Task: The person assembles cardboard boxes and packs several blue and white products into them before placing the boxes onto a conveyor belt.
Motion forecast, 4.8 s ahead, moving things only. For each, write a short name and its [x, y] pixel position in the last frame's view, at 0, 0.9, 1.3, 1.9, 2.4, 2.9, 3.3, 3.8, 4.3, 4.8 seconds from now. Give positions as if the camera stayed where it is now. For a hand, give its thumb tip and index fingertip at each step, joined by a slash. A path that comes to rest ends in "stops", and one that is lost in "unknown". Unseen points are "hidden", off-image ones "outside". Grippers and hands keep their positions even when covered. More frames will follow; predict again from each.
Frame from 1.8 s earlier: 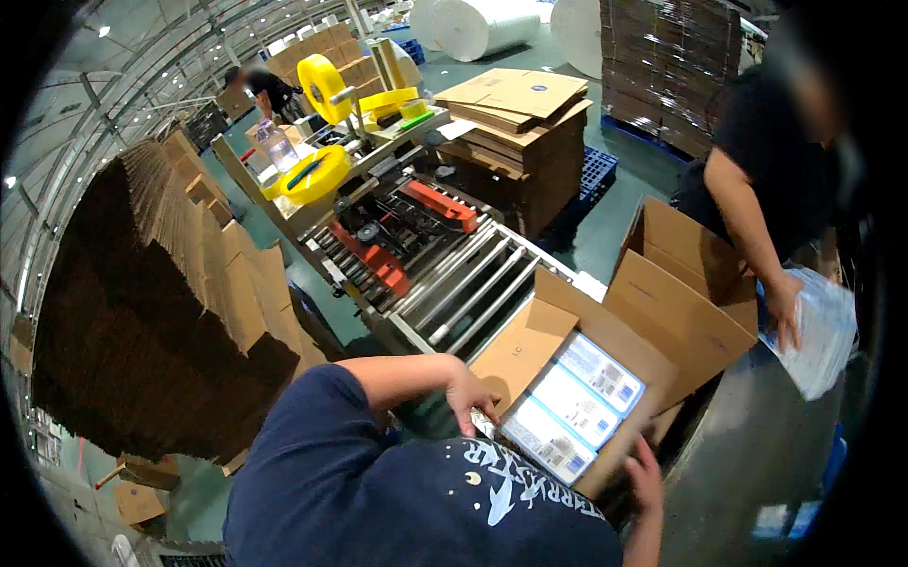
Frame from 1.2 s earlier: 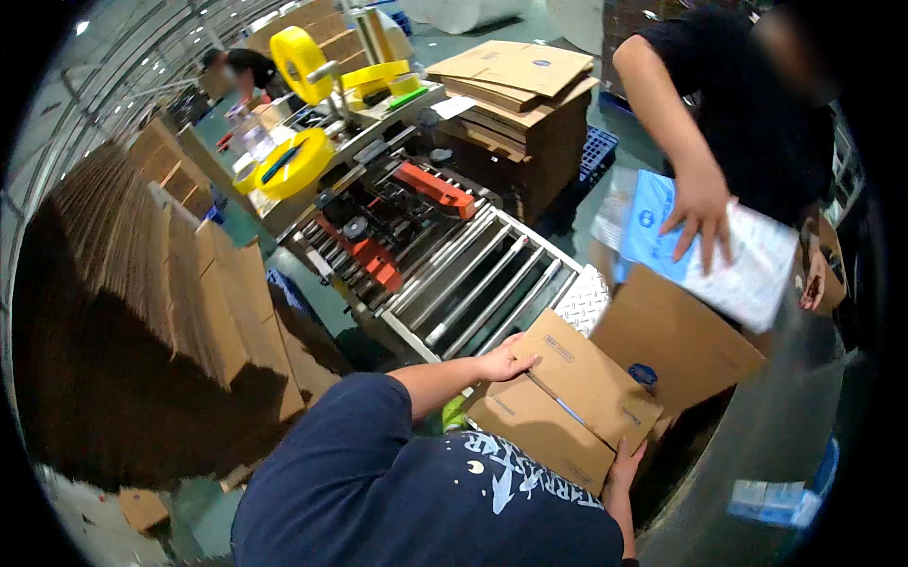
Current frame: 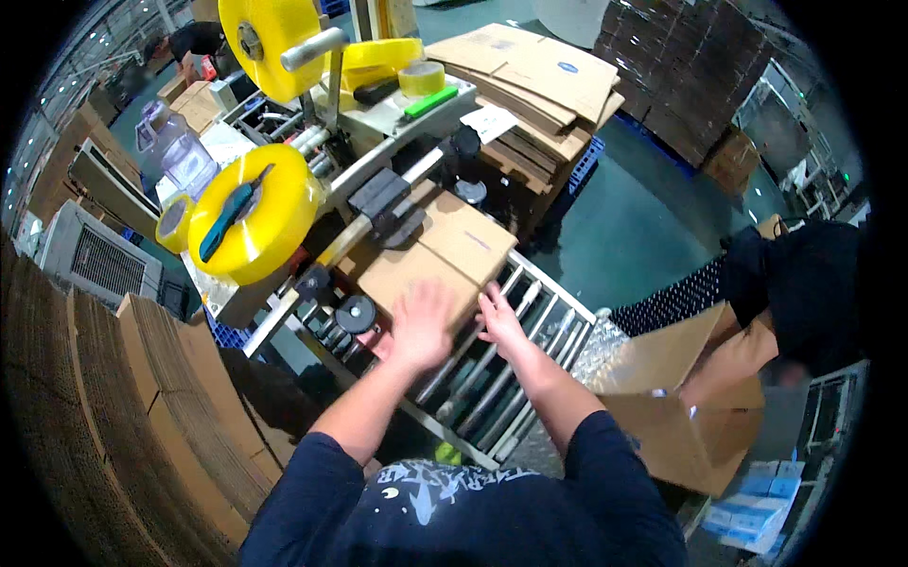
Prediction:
brown cardboard box: hidden hidden hidden outside [663, 536] [670, 512] [639, 502] [619, 476] [644, 505] [619, 478]
right hand: [481, 302]/[488, 296] [556, 482]/[557, 473] [572, 507]/[572, 498] outside [697, 537]/[695, 536] [655, 505]/[658, 481] [652, 506]/[666, 485] [666, 504]/[649, 485] [686, 527]/[703, 510] [657, 512]/[654, 506]

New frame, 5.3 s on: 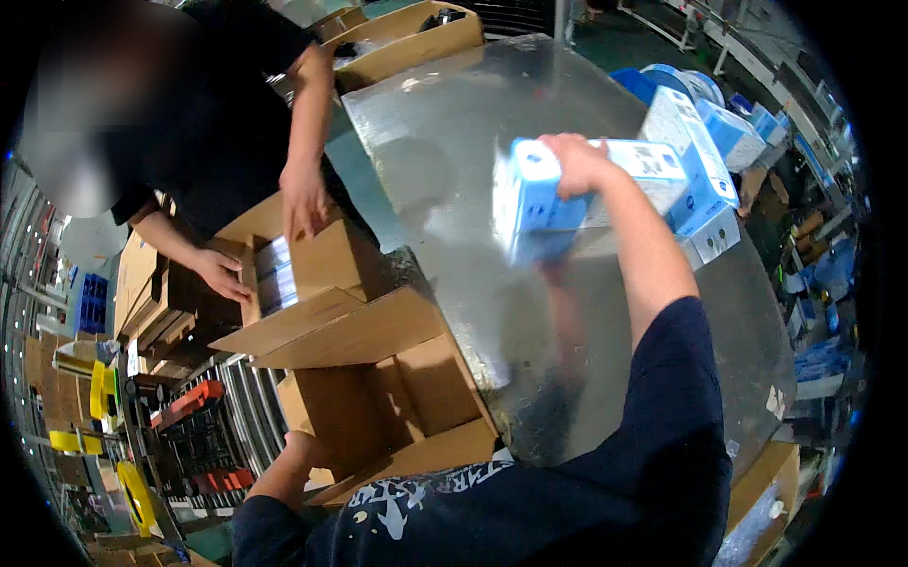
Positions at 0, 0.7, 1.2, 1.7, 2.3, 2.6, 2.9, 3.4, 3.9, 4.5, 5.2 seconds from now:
brown cardboard box: [383, 400] [359, 396] stops
three blue and white packs: [624, 170] [569, 198] [531, 229] [575, 277] [566, 337] [495, 348] [263, 466] [383, 416] [372, 414] [393, 420] [393, 420]
small clear plastic packet: hidden hidden hidden hidden hidden hidden hidden [713, 462] [724, 432] [572, 414] [443, 471]
left hand: [334, 467]/[323, 453] [423, 353]/[426, 338] [490, 276]/[444, 227] [482, 306]/[466, 261] [450, 373]/[470, 314] [382, 428]/[389, 357] [184, 424]/[209, 378] [363, 423]/[360, 368] [364, 453]/[388, 407] [372, 468]/[370, 425] [345, 480]/[350, 466]
right hand: [566, 198]/[541, 153] [617, 225]/[629, 169] [631, 142]/[638, 127] [604, 367]/[609, 341] [613, 434]/[640, 365] [555, 451]/[579, 397] [403, 562]/[386, 520] [643, 466]/[661, 446] [724, 447]/[729, 447] [599, 400]/[601, 394] [483, 447]/[482, 428]

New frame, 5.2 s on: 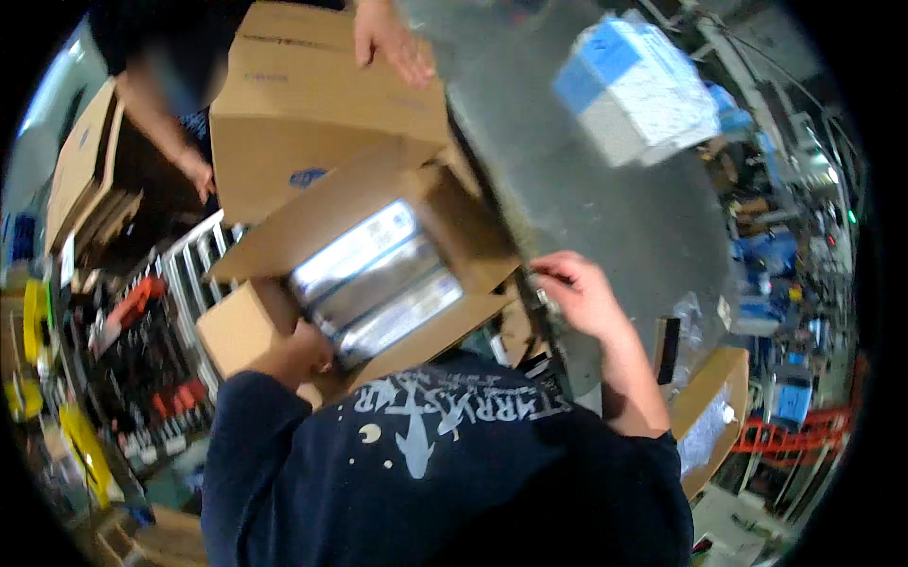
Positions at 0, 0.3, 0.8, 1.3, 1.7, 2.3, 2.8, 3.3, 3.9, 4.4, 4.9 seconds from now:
brown cardboard box: [366, 269] [366, 269] [366, 269] [366, 269] [366, 269] [366, 269] [366, 269] [366, 269] [366, 269] [357, 314] [328, 308]
three blue and white packs: [645, 85] [645, 85] [664, 90] [643, 105] [632, 105] [620, 91] [603, 205] [384, 286] [399, 310] [357, 320] [357, 320]
left hand: [323, 365]/[326, 350] [332, 359]/[333, 343] [446, 228]/[451, 220] [531, 187]/[536, 160] [531, 190]/[536, 164] [597, 108]/[578, 92] [570, 227]/[537, 165] [299, 249]/[298, 222] [366, 380]/[357, 341] [302, 403]/[286, 375] [320, 339]/[283, 296]
right hand: [544, 280]/[540, 263] [642, 231]/[642, 219] [655, 122]/[666, 99] [699, 120]/[701, 126] [674, 113]/[682, 106] [648, 114]/[656, 95] [672, 227]/[631, 218] [576, 356]/[552, 317] [485, 300]/[491, 285] [482, 273]/[462, 269] [376, 239]/[372, 208]

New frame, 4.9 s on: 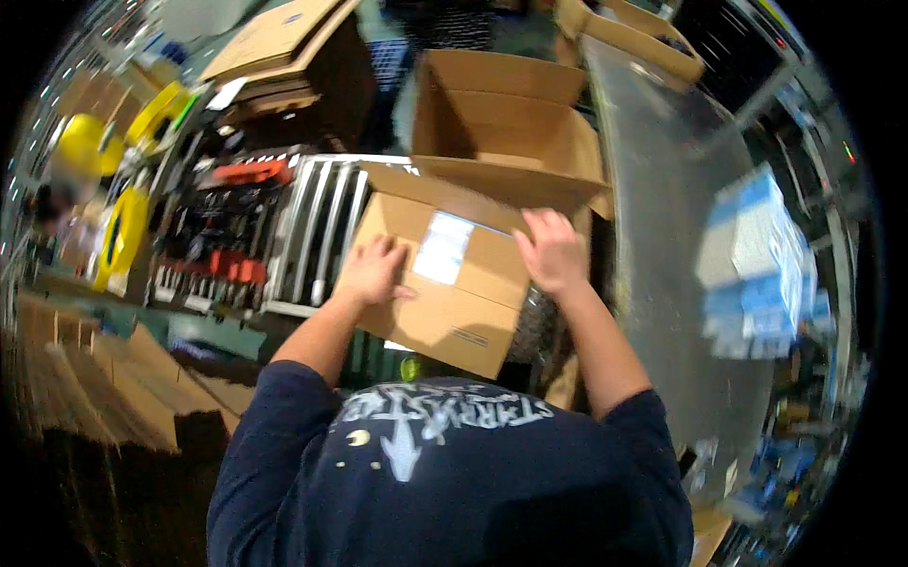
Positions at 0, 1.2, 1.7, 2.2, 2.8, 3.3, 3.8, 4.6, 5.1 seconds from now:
brown cardboard box: [443, 272] [232, 200] [226, 211] [211, 175] hidden hidden hidden hidden hidden
brown cardboard box: [508, 128] [508, 128] [501, 152] [427, 194] [432, 200] [396, 222] [407, 255] [470, 290] [520, 262]
left hand: [410, 299]/[402, 246] [243, 209]/[228, 189] [213, 233]/[200, 206] [334, 203]/[333, 147] [326, 190]/[329, 184] [310, 174]/[319, 163] [346, 264]/[346, 208] [363, 312]/[382, 280] [426, 285]/[436, 249]
right hand: [518, 237]/[526, 213] [261, 192]/[286, 173] [449, 176]/[454, 165] [387, 293]/[391, 293] [533, 230]/[528, 195] [550, 306]/[553, 275] [543, 326]/[541, 295] [547, 332]/[538, 316] [581, 323]/[582, 293]

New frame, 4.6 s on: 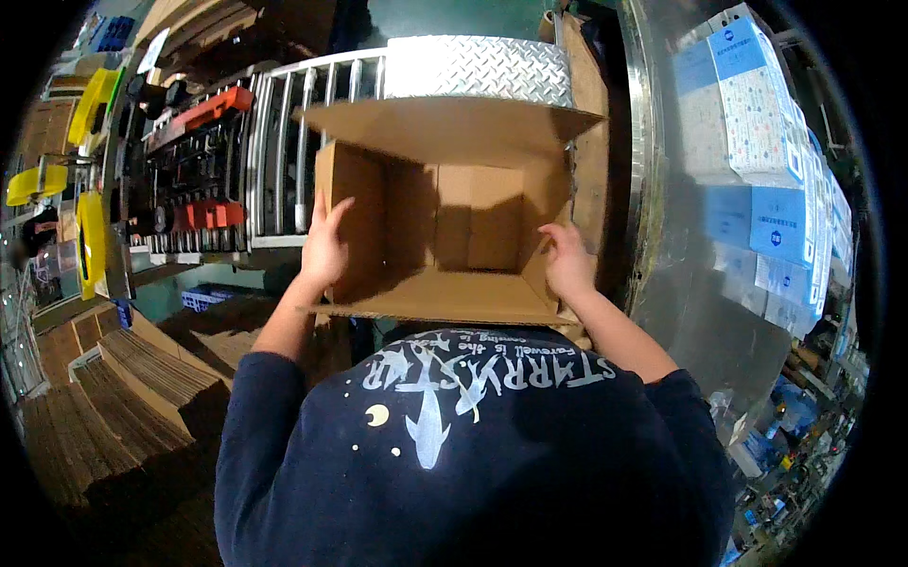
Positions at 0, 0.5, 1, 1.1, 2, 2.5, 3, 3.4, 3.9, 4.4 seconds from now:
brown cardboard box: [447, 215] [511, 182] [694, 182] stops
three blue and white packs: [773, 163] [773, 163] [768, 160] [768, 154] [776, 248] [836, 229] [489, 226] [507, 235] [451, 201] [451, 201]
small clear plastic packet: hidden hidden hidden hidden hidden hidden [726, 420] [730, 384] [583, 205] hidden
left hand: [336, 239]/[351, 200] [406, 198]/[413, 154] [549, 168]/[565, 120] [660, 147]/[650, 83] [718, 199]/[726, 143] [612, 119]/[636, 55] [485, 186]/[485, 160] [468, 229]/[486, 189] [555, 224]/[561, 204] [461, 223]/[465, 215]
right hand: [555, 250]/[544, 230] [596, 244]/[599, 206] [727, 139]/[745, 114] [748, 166]/[758, 138] [774, 339]/[786, 301] [699, 343]/[694, 321] [702, 385]/[712, 377] [727, 395]/[728, 394] [577, 208]/[575, 203] [663, 185]/[671, 168]

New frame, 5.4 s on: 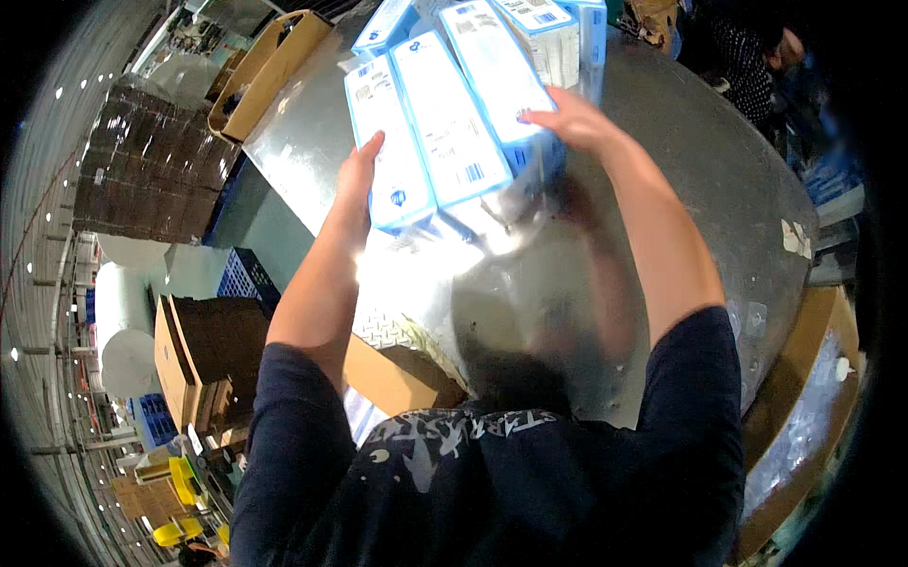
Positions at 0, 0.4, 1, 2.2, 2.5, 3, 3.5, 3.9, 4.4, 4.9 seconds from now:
brown cardboard box: [390, 383] [390, 383] [378, 422] [395, 424] [355, 405] [287, 461] [267, 481] [258, 537] [258, 537] hidden
three blue and white packs: [451, 120] [475, 281] [355, 457] [359, 442] hidden hidden hidden hidden hidden hidden
left hand: [383, 142]/[386, 146] [385, 333]/[397, 296] [327, 461]/[307, 438] [349, 480]/[329, 470] [283, 433]/[271, 423] [269, 478]/[259, 472] [284, 489]/[267, 485] outside unknown
right hand: [520, 117]/[529, 93] [585, 238]/[565, 248] [391, 438]/[384, 407] [365, 388]/[368, 379] [357, 401]/[364, 377] [272, 454]/[268, 430] [356, 459]/[357, 452] [405, 413]/[402, 402] [463, 398]/[460, 386] [341, 513]/[288, 497]

